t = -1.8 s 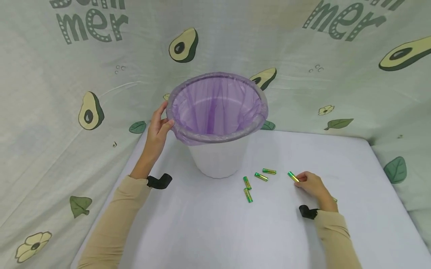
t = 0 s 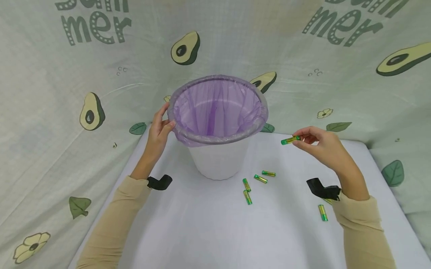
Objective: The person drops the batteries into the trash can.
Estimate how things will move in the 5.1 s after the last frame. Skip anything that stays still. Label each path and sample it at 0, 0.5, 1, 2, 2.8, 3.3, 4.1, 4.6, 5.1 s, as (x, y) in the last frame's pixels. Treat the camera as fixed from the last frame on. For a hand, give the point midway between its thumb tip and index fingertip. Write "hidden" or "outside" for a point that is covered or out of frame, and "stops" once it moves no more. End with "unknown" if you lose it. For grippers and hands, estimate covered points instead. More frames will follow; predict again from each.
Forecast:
green and gold battery: (290, 140) (278, 120) (255, 102) (218, 92) hidden hidden hidden hidden hidden
right hand: (298, 141) (283, 119) (259, 99) (219, 89) (212, 93) (226, 89) (288, 118) (288, 145) (282, 157)

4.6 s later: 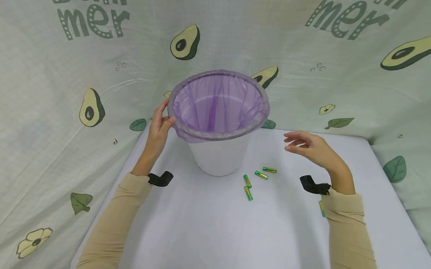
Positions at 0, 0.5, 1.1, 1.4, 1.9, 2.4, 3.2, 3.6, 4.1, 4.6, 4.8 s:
green and gold battery: (269, 170) (269, 170) (269, 170) (269, 170) (269, 170) (270, 170) (273, 167) (280, 159) (284, 140) (289, 119) (284, 110)
right hand: (289, 142) (283, 154) (279, 163) (278, 167) (275, 171) (275, 173) (278, 169) (282, 159) (288, 140) (292, 118) (288, 106)

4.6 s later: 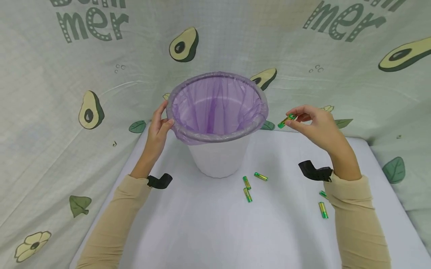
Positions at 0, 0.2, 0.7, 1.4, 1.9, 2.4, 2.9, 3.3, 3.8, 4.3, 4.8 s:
green and gold battery: (287, 121) (282, 111) (254, 92) (220, 97) hidden hidden hidden hidden hidden hidden hidden
right hand: (290, 119) (286, 108) (255, 88) (218, 94) (214, 107) (215, 103) (228, 94) (257, 119) (274, 160) (271, 172) (270, 178)

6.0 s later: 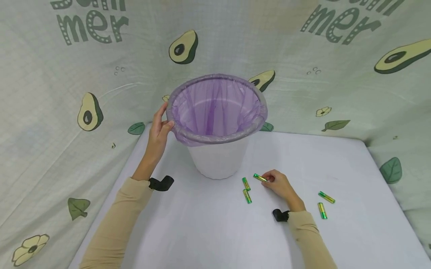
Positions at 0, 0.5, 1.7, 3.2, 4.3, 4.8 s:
green and gold battery: (261, 178) (261, 180) (278, 154) (226, 93) hidden hidden
right hand: (266, 181) (266, 182) (282, 154) (227, 90) (212, 109) (211, 104)

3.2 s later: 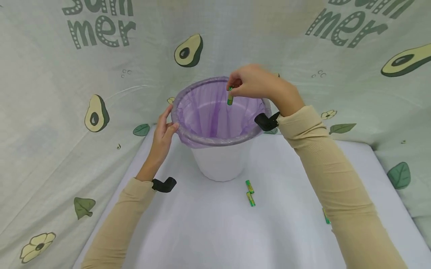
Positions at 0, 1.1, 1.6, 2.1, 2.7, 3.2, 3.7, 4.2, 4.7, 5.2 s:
right hand: (231, 92) (217, 111) (215, 106) (222, 100) (265, 119) (279, 150) (266, 180) (258, 198) (254, 204) (254, 205)

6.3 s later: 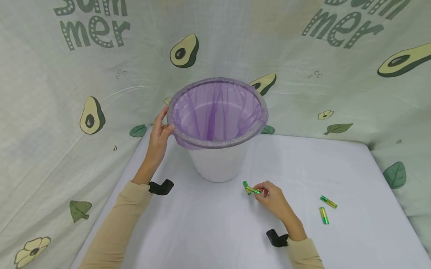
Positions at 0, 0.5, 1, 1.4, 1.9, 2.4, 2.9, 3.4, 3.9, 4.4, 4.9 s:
green and gold battery: (254, 191) (263, 172) (276, 148) (277, 122) (248, 111) (226, 109) (215, 113) (215, 128) hidden hidden hidden
right hand: (257, 195) (268, 177) (281, 150) (284, 121) (251, 106) (227, 106) (216, 109) (215, 123) (212, 121) (217, 105) (256, 129)

